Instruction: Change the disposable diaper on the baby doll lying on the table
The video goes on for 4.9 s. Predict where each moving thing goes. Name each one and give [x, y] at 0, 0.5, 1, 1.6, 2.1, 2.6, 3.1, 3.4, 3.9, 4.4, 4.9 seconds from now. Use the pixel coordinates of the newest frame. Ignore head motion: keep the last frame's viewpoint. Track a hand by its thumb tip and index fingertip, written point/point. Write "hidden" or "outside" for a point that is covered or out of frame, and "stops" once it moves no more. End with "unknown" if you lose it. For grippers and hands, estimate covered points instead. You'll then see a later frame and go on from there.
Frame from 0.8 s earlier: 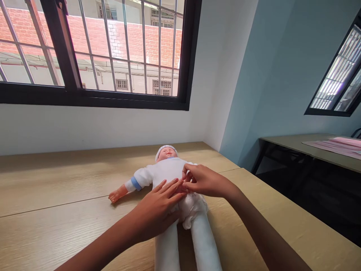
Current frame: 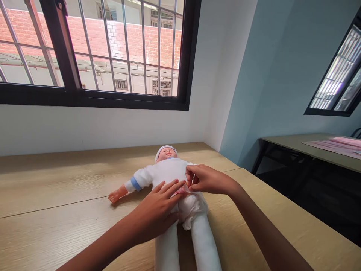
white disposable diaper with orange waistband: [189, 205] [188, 204] [187, 204] [188, 204] [182, 204] [178, 204] [173, 206] stops
left hand: [176, 214]/[190, 195] [178, 215]/[185, 196] [177, 215]/[181, 190] [177, 211]/[181, 194] [171, 189]/[170, 196] [172, 189]/[174, 193] [171, 187]/[168, 189] [173, 187]/[169, 189] [173, 188]/[171, 191] [175, 193]/[171, 195] [170, 192]/[166, 195]
right hand: [192, 190]/[192, 185] [191, 194]/[192, 185] [188, 189]/[187, 185] [188, 186]/[185, 189] [183, 192]/[184, 190] [179, 189]/[178, 185] [172, 193]/[173, 187] [171, 193]/[172, 184] [177, 191]/[176, 181] [175, 192]/[176, 182] [176, 193]/[178, 182]

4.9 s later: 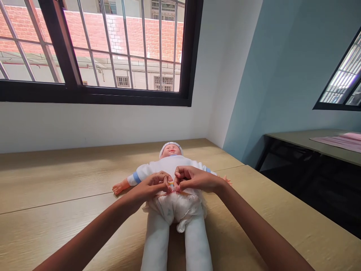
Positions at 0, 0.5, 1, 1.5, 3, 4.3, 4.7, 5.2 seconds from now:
left hand: [173, 189]/[169, 193] [171, 188]/[169, 192] [176, 187]/[173, 191] [180, 189]/[178, 192] [181, 189]/[178, 191] [181, 189]/[177, 193] [180, 191]/[179, 192] [179, 191]/[178, 190]
right hand: [179, 190]/[181, 180] [180, 190]/[184, 178] [177, 190]/[179, 181] [176, 189]/[173, 178] stops

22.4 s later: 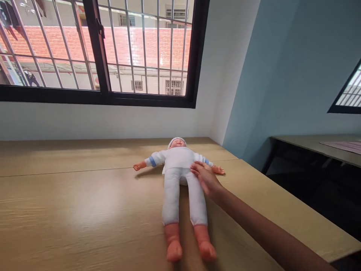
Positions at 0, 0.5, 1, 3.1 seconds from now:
baby doll in white outfit: [180, 172] [180, 172] [180, 172] [163, 176]
right hand: [189, 165]/[188, 164] [169, 166]/[169, 157] [174, 182]/[169, 169] [188, 192]/[169, 193]

